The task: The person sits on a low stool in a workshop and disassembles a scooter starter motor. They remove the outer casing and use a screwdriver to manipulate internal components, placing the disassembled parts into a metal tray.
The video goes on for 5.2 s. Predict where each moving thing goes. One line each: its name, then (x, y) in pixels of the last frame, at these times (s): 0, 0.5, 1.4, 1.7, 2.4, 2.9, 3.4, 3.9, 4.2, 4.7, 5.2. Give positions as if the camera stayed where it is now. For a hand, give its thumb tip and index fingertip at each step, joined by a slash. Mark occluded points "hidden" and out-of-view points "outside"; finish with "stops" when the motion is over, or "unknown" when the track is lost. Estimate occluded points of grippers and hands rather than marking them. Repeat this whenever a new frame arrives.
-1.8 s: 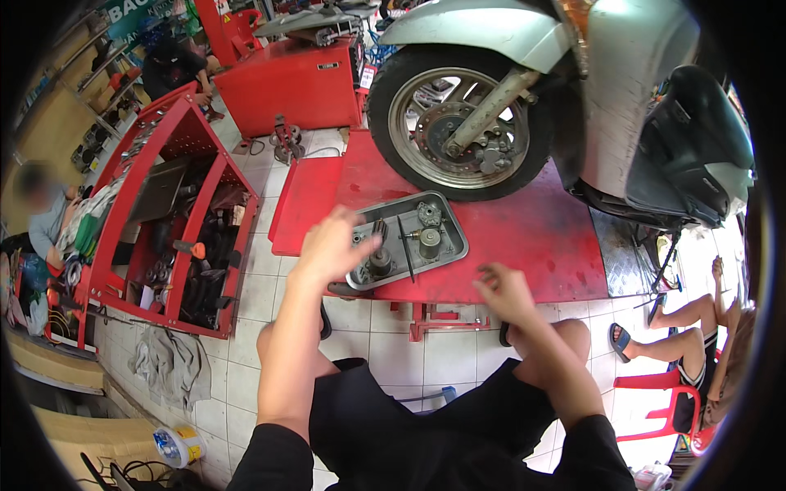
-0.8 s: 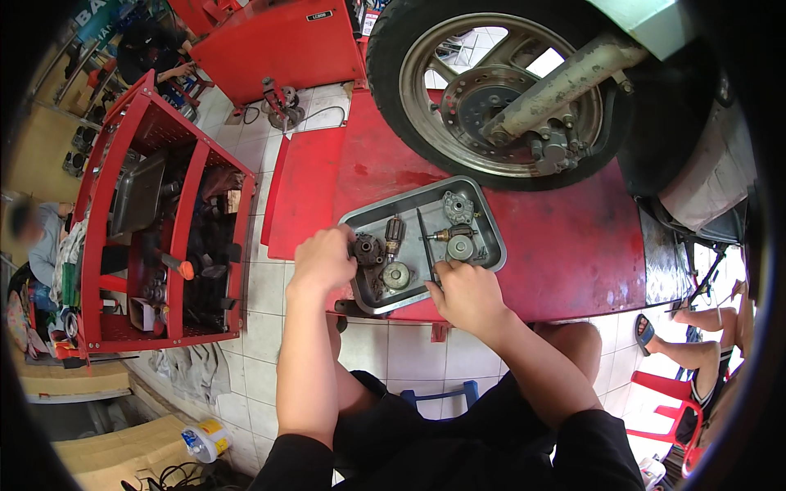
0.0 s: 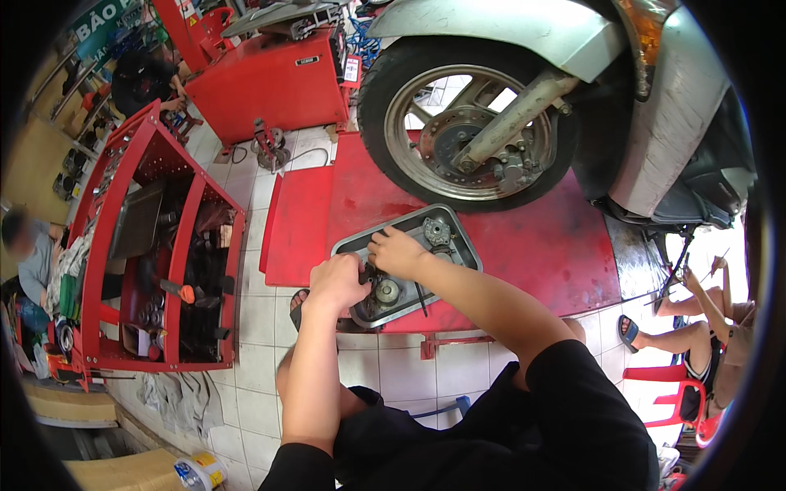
starter motor armature: (394, 250) (435, 204) (494, 255) (508, 244) (509, 260) (451, 287) (455, 289) (458, 291) (459, 291) (463, 294) (451, 307)
cylindrical starter motor casing: (386, 292) (386, 292) (346, 272) (365, 276) (427, 287) (435, 300) (439, 302) (442, 302) (442, 303) (449, 306) (439, 313)
left hand: (365, 286)/(357, 271) (383, 252)/(367, 238) (364, 292)/(357, 287) (354, 296)/(351, 284) (447, 302)/(442, 273) (455, 308)/(450, 277) (453, 312)/(449, 282) (456, 310)/(449, 281) (455, 307)/(449, 281) (460, 312)/(456, 284) (452, 317)/(453, 287)
right hand: (383, 263)/(382, 260) (430, 219)/(434, 211) (496, 246)/(485, 245) (512, 231)/(502, 229) (532, 244)/(508, 246) (467, 297)/(458, 279) (471, 296)/(473, 281) (478, 302)/(477, 282) (479, 296)/(487, 286) (468, 307)/(479, 303) (465, 326)/(470, 317)

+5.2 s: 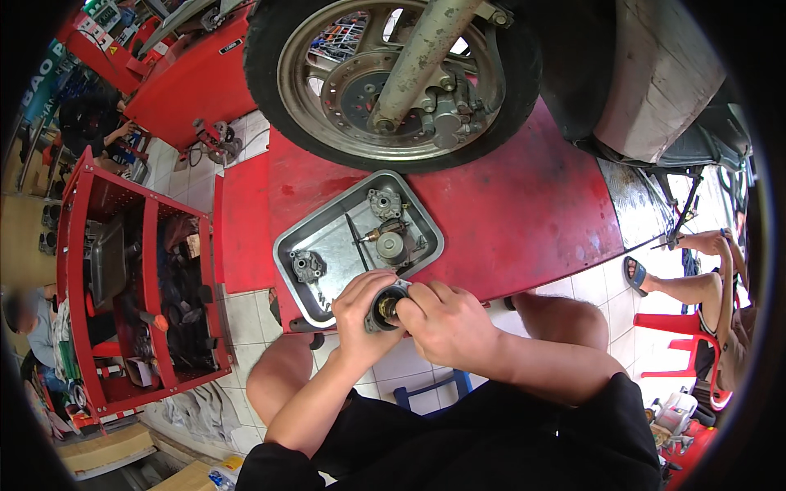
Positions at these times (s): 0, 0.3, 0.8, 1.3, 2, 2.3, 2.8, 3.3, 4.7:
starter motor armature: (389, 308) (384, 307) (380, 294) (211, 261) (274, 240) (342, 271) (372, 276) (389, 280) hidden
cylindrical starter motor casing: (386, 309) (380, 308) (377, 294) (234, 270) (274, 242) (342, 272) (370, 276) (370, 287) (381, 296)
grey metal motor end cap: (307, 265) (307, 265) (307, 265) (307, 265) (350, 255) (395, 257) (428, 256) (424, 258) (407, 290)
left hand: (404, 310)/(396, 277) (403, 317)/(398, 283) (391, 303)/(383, 276) (237, 252)/(229, 245) (298, 246)/(266, 218) (374, 283)/(324, 250) (399, 299)/(357, 251) (400, 309)/(376, 259) (408, 316)/(392, 276)
right hand: (417, 323)/(418, 315) (409, 320)/(409, 315) (395, 305)/(401, 292) (363, 282)/(366, 268) (358, 275)/(342, 216) (405, 300)/(397, 213) (451, 297)/(427, 206) (447, 301)/(428, 208) (431, 325)/(408, 259)

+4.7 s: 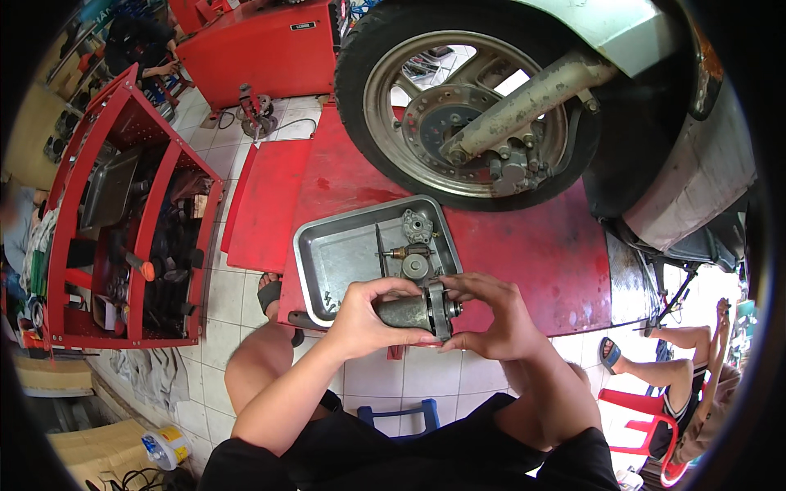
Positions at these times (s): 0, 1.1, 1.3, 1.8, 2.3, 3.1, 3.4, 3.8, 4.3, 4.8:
starter motor armature: hidden hidden hidden hidden hidden hidden hidden (379, 290) (375, 337) (367, 352)
cylindrical starter motor casing: (404, 312) (399, 316) (399, 318) (398, 307) (393, 322) (388, 317) (385, 316) (364, 294) (372, 331) (363, 343)
grey metal motor end cap: (440, 311) (437, 313) (438, 318) (437, 304) (436, 322) (440, 317) (439, 320) (535, 285) hidden hidden
left hand: (426, 336)/(418, 296) (403, 294)/(406, 292) (393, 283)/(406, 297) (399, 290)/(397, 283) (385, 290)/(395, 302) (371, 274)/(390, 295) (373, 268)/(395, 294) (336, 249)/(359, 275) (343, 268)/(370, 310) (336, 275)/(372, 322)
right hand: (446, 349)/(444, 283) (433, 358)/(440, 284) (435, 357)/(437, 291) (429, 343)/(439, 271) (431, 361)/(436, 292) (443, 350)/(437, 292) (441, 350)/(431, 296) (503, 319)/(540, 255) (391, 323)/(382, 282) (368, 306)/(362, 278)

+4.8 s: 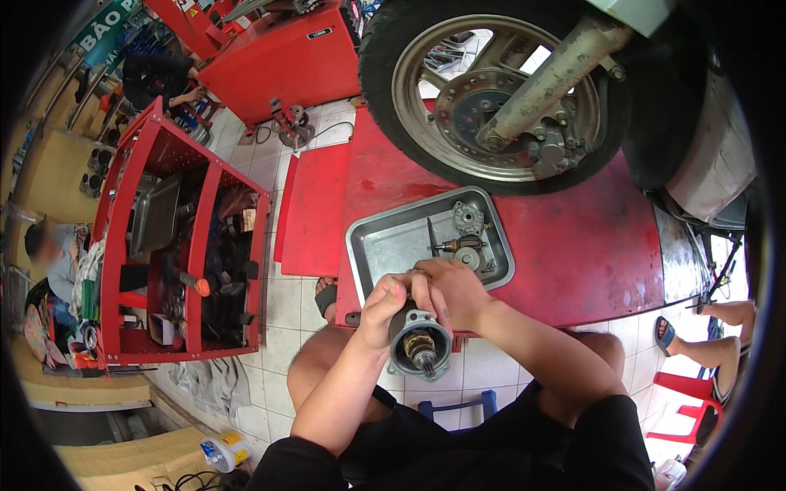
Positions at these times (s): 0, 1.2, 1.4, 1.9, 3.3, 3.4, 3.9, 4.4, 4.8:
starter motor armature: (420, 349) (429, 298) (356, 249) (351, 240) hidden hidden hidden hidden hidden
cylindrical starter motor casing: (416, 340) (423, 301) (361, 260) (345, 256) (418, 288) (420, 287) (423, 288) (429, 288) (433, 298)
grey metal motor end cap: hidden hidden (416, 277) (417, 276) (463, 276) (464, 274) (468, 276) (465, 278) (462, 293)
left hand: (385, 275)/(425, 318) (382, 260)/(411, 272) (334, 241)/(364, 239) (300, 223)/(335, 226) (403, 248)/(407, 270) (403, 247)/(408, 270) (405, 249)/(408, 269) (413, 250)/(417, 268) (422, 259)/(427, 277)
right hand: (423, 302)/(415, 275) (471, 302)/(469, 279) (458, 270)/(455, 251) (432, 288)/(422, 261) (463, 312)/(458, 248) (464, 312)/(459, 246) (466, 311)/(462, 245) (467, 311)/(457, 250) (464, 327)/(459, 262)

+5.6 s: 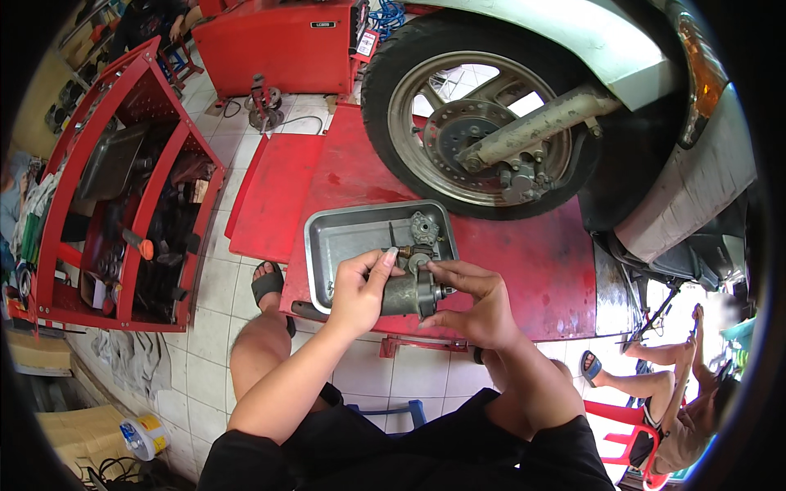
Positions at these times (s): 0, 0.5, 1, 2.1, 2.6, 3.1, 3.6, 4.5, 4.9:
cylindrical starter motor casing: (398, 295) (392, 323) (409, 300) (426, 310) (427, 340) (446, 314) (417, 319) (404, 321) (358, 271)
grey metal motor end cap: (427, 293) (429, 326) (437, 297) (442, 275) (442, 302) (458, 279) (426, 312) (412, 314) (367, 263)
left hand: (391, 253)/(399, 272) (408, 282)/(424, 302) (400, 266)/(402, 283) (412, 277)/(413, 270) (431, 312)/(429, 284) (431, 330)/(440, 256) (429, 330)/(433, 287) (396, 301)/(411, 277) (372, 274)/(362, 244)
right hand: (425, 325)/(428, 267) (444, 345)/(423, 303) (433, 333)/(438, 276) (451, 293)/(475, 277) (452, 317)/(476, 303) (453, 311)/(479, 295) (450, 337)/(456, 324) (425, 335)/(421, 304) (414, 304)/(427, 250)

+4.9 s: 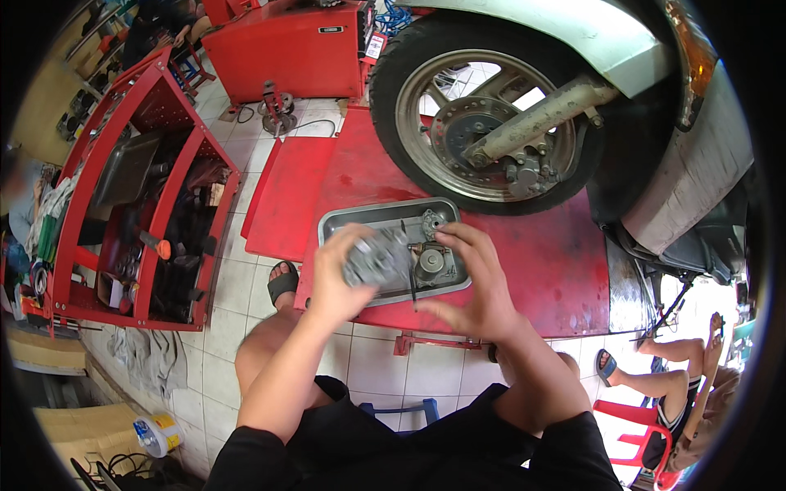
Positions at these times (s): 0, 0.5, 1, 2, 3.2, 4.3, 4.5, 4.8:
cylindrical starter motor casing: (368, 266) (313, 222) (341, 211) (372, 243) (420, 298) (425, 314) stops
grey metal motor end cap: (377, 259) (299, 197) (328, 189) (370, 211) (421, 266) (426, 280) stops
small screw: hidden hidden hidden hidden (438, 282) (441, 301) stops
left hand: (383, 269)/(372, 241) (347, 213)/(331, 215) (366, 211)/(363, 207) (351, 193)/(389, 219) (406, 239)/(443, 253) (410, 251)/(448, 263) stops
right hand: (423, 297)/(435, 244) (380, 294)/(378, 283) (375, 293)/(379, 283) (399, 272)/(396, 263) (446, 288)/(454, 275) (451, 306)/(452, 293) stops

